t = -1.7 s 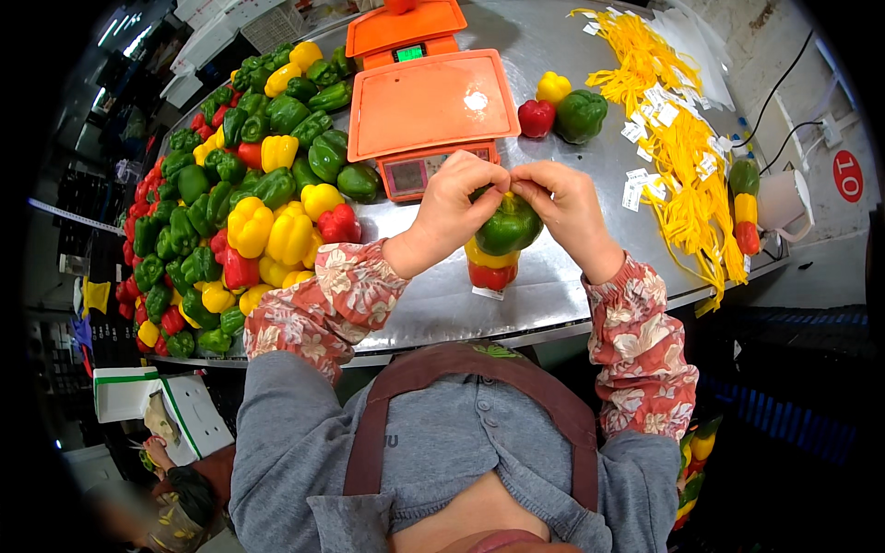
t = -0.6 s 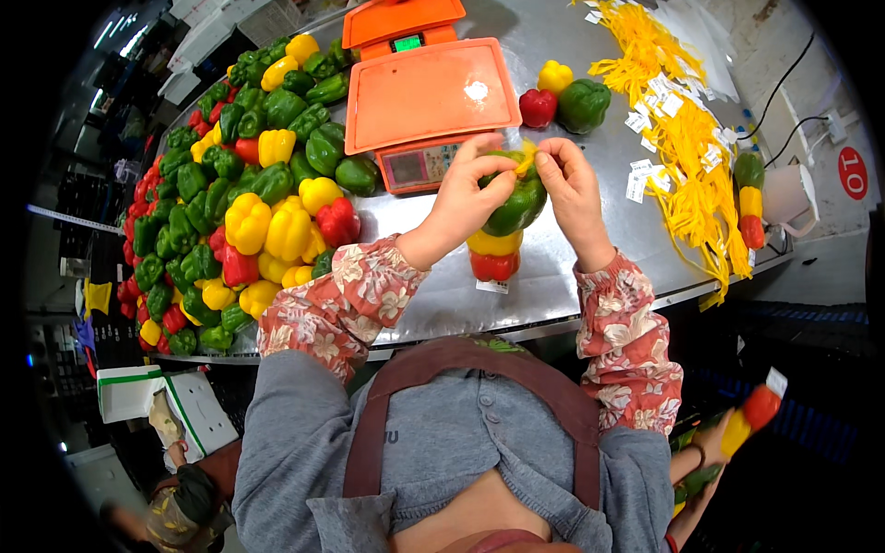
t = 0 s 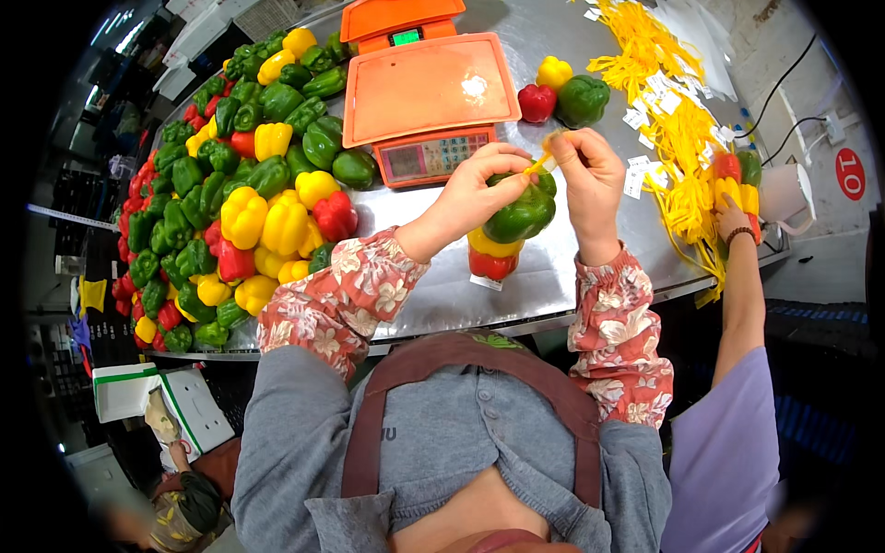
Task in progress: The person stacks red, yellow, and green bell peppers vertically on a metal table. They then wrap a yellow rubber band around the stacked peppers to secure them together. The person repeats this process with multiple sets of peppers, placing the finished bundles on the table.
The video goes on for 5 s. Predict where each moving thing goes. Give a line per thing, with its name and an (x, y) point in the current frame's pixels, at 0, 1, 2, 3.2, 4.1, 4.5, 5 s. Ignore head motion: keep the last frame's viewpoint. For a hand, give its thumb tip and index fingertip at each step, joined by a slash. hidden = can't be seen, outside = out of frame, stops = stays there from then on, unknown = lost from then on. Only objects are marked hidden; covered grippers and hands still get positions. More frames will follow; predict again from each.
netted bundle of three peppers: (503, 232) (559, 233) (754, 183) (746, 195) stops
yellow mesh sleeve with label: hidden hidden hidden hidden (660, 201) (654, 197) (661, 238)
left hand: (524, 189)/(532, 167) (557, 189)/(562, 191) (588, 200)/(592, 210) (547, 203)/(554, 208) (579, 208)/(584, 213) (586, 209)/(590, 214) (580, 214)/(583, 207)
right hand: (549, 140)/(549, 145) (548, 242)/(595, 203) (758, 203)/(760, 191) (649, 115)/(648, 116) (636, 172)/(640, 166) (626, 170)/(626, 168) (631, 209)/(631, 210)

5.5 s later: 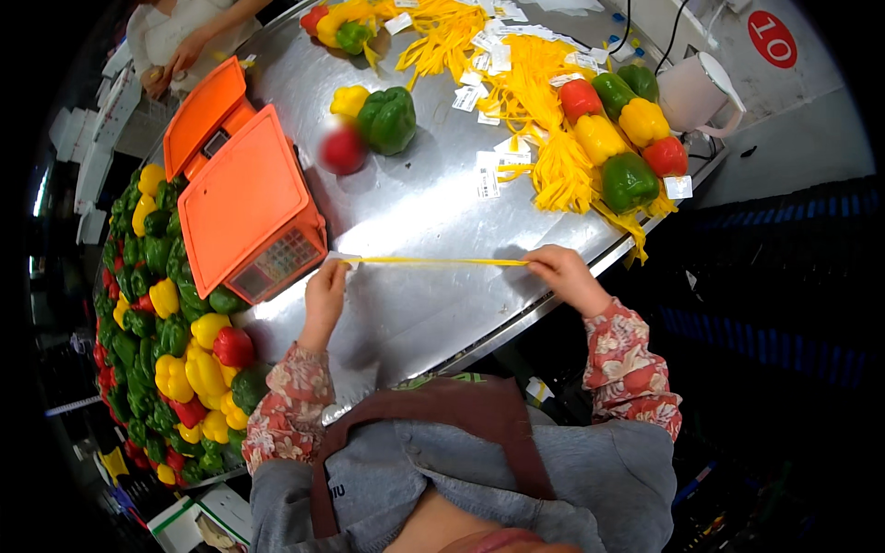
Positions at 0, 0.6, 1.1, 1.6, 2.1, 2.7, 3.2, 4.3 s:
yellow mesh sleeve with label: (436, 261) (397, 287) (366, 298) (404, 312) (401, 308) (399, 292) (396, 281) (401, 194)
left hand: (344, 268)/(347, 267) (453, 321)/(449, 293) (414, 293)/(418, 289) (345, 247)/(360, 258) (363, 261)/(379, 262) (357, 257)/(368, 265) (362, 243)/(376, 245) (381, 191)/(376, 173)
right hand: (532, 267)/(526, 260) (458, 298)/(463, 314) (426, 300)/(421, 293) (433, 292)/(423, 300) (429, 295)/(419, 309) (425, 281)/(417, 292) (421, 275)/(404, 280) (402, 178)/(392, 155)

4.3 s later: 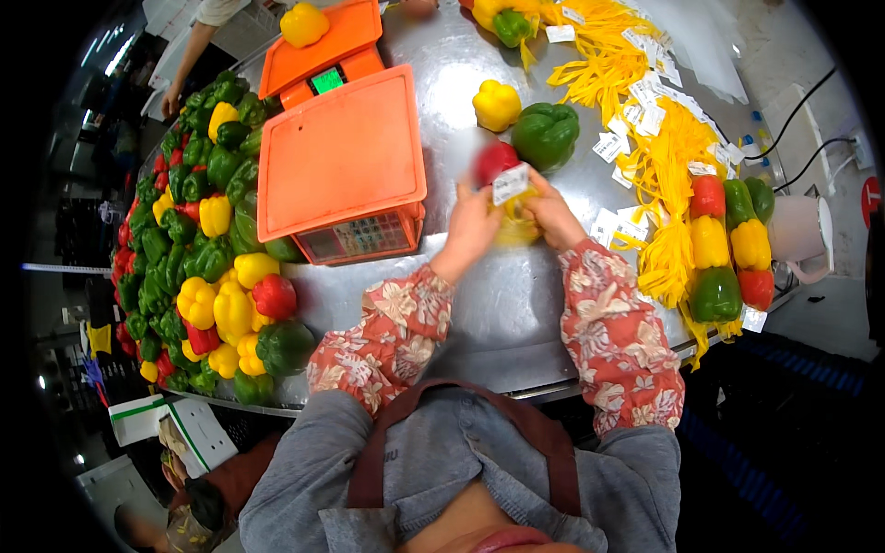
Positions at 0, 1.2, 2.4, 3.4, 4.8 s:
yellow mesh sleeve with label: (514, 216) (519, 236) (497, 100) (516, 293) (616, 90)
red bell pepper: (496, 163) (516, 226) (494, 88) (512, 305) (623, 58)
yellow bell pepper: (496, 105) (496, 105) (499, 108) (509, 245) (612, 104)
left hand: (497, 205)/(498, 183) (489, 202)/(497, 210) (461, 79)/(467, 85) (481, 251)/(487, 254) (590, 74)/(598, 77)
right hand: (523, 202)/(518, 171) (547, 207)/(538, 212) (510, 71)/(503, 76) (548, 247)/(537, 235) (634, 88)/(634, 101)

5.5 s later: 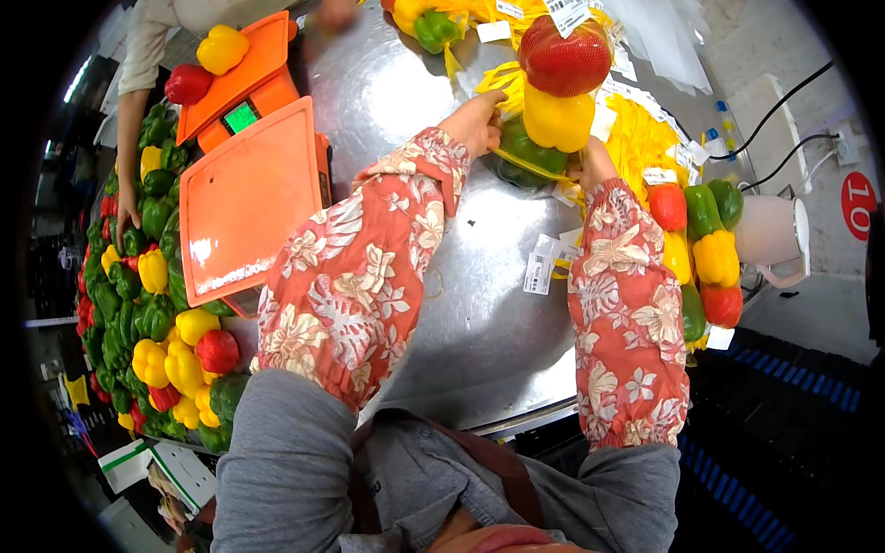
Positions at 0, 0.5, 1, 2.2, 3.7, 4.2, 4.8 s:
yellow mesh sleeve with label: (556, 111) (520, 158) (429, 359) (334, 540) (333, 464) (336, 491) (353, 497)
red bell pepper: (564, 54) (507, 119) (401, 421) (316, 535) (344, 503) (350, 522) hidden
yellow bell pepper: (559, 116) (526, 165) (426, 384) (327, 539) (362, 502) (370, 523) (367, 524)
green bell pepper: (530, 155) (513, 195) (391, 479) hidden hidden hidden hidden
left hand: (498, 100)/(500, 114) (475, 134)/(490, 139) (403, 253)/(406, 271) (314, 552)/(297, 539) (276, 432)/(329, 413) (242, 444)/(305, 440) (264, 436)/(313, 462)
right hand: (565, 128)/(553, 137) (546, 151)/(534, 159) (480, 284)/(461, 289) outside (387, 465)/(366, 442) (426, 505)/(419, 493) (377, 533)/outside

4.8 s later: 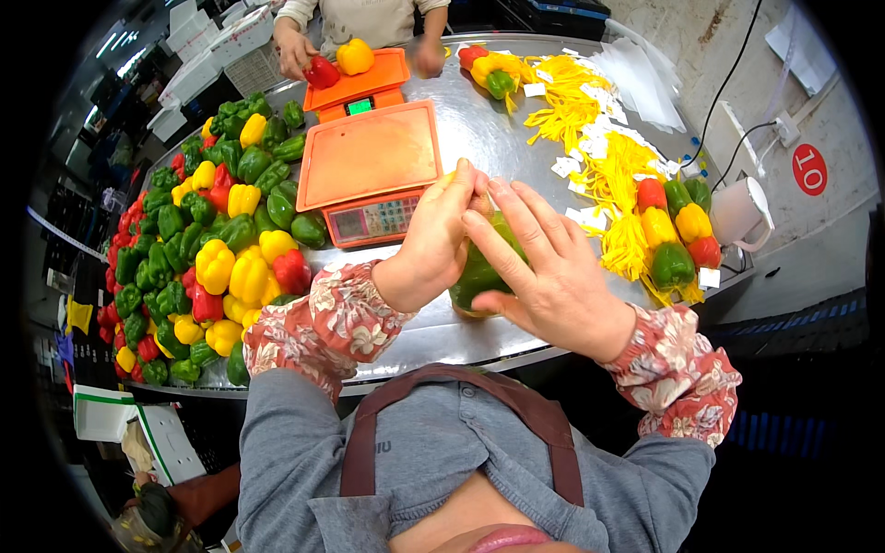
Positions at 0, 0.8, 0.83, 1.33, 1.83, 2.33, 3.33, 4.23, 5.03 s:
yellow mesh sleeve with label: (478, 256) (478, 256) (478, 255) (473, 250) (457, 255) (470, 284) stops
red bell pepper: hidden hidden hidden (457, 310) hidden hidden (472, 327) stops
green bell pepper: (483, 270) (481, 270) (481, 269) (473, 258) (458, 265) (471, 296) (466, 288) stops
left hand: (461, 159)/(480, 186) (445, 177)/(468, 204) (447, 180)/(470, 207) (452, 173)/(462, 202) (461, 201)/(423, 230) (476, 259)/(474, 287) (463, 238)/(467, 249) (456, 237)/(456, 253) (461, 242)/(454, 247)
right hand: (492, 295)/(486, 210) (539, 207)/(516, 216) (541, 207)/(518, 217) (544, 209)/(530, 227) (492, 315)/(491, 303) (486, 282)/(481, 262) (474, 253)/(476, 245) (469, 255)/(484, 250) (479, 257)/(468, 257)

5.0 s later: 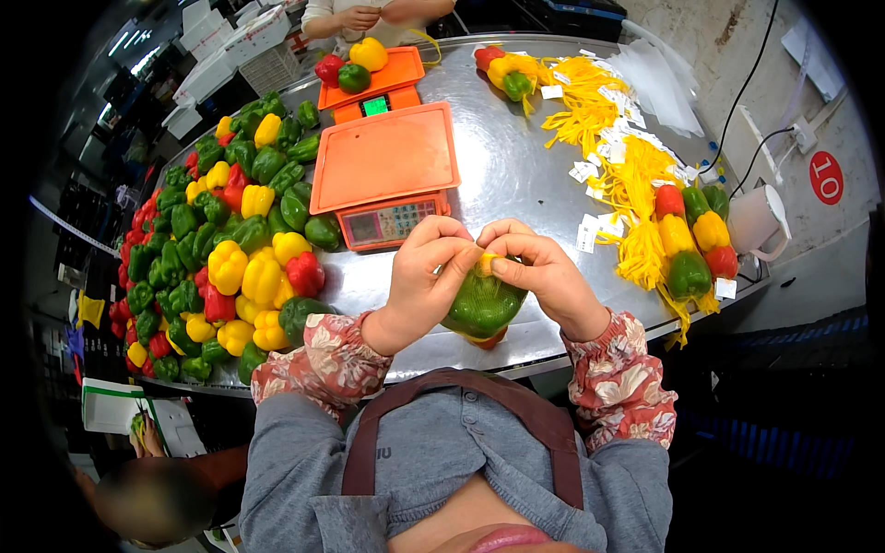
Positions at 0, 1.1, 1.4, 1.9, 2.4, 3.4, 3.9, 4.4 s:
yellow mesh sleeve with label: (484, 288) (479, 273) (471, 270) (512, 284) (522, 290) (516, 284) stops
red bell pepper: (487, 339) (483, 334) (481, 327) (510, 353) (531, 354) (529, 339) stops
yellow bell pepper: (478, 335) (471, 323) (466, 311) (506, 306) (520, 313) stops
green bell pepper: (483, 299) (479, 276) (472, 260) (520, 244) (523, 256) stops
left hand: (478, 252)/(471, 256) (439, 238)/(447, 245) (428, 217)/(442, 233) (489, 204)/(498, 212) (496, 224)/(504, 230) (510, 215)/(506, 214) (514, 220)/(509, 233) (517, 213)/(509, 223)
right hand: (497, 267)/(485, 266) (536, 257)/(531, 263) (522, 234)/(507, 229) (544, 207)/(537, 207) (539, 212)/(534, 215) (523, 209)/(525, 218) (526, 208)/(530, 217) (534, 205)/(539, 215)

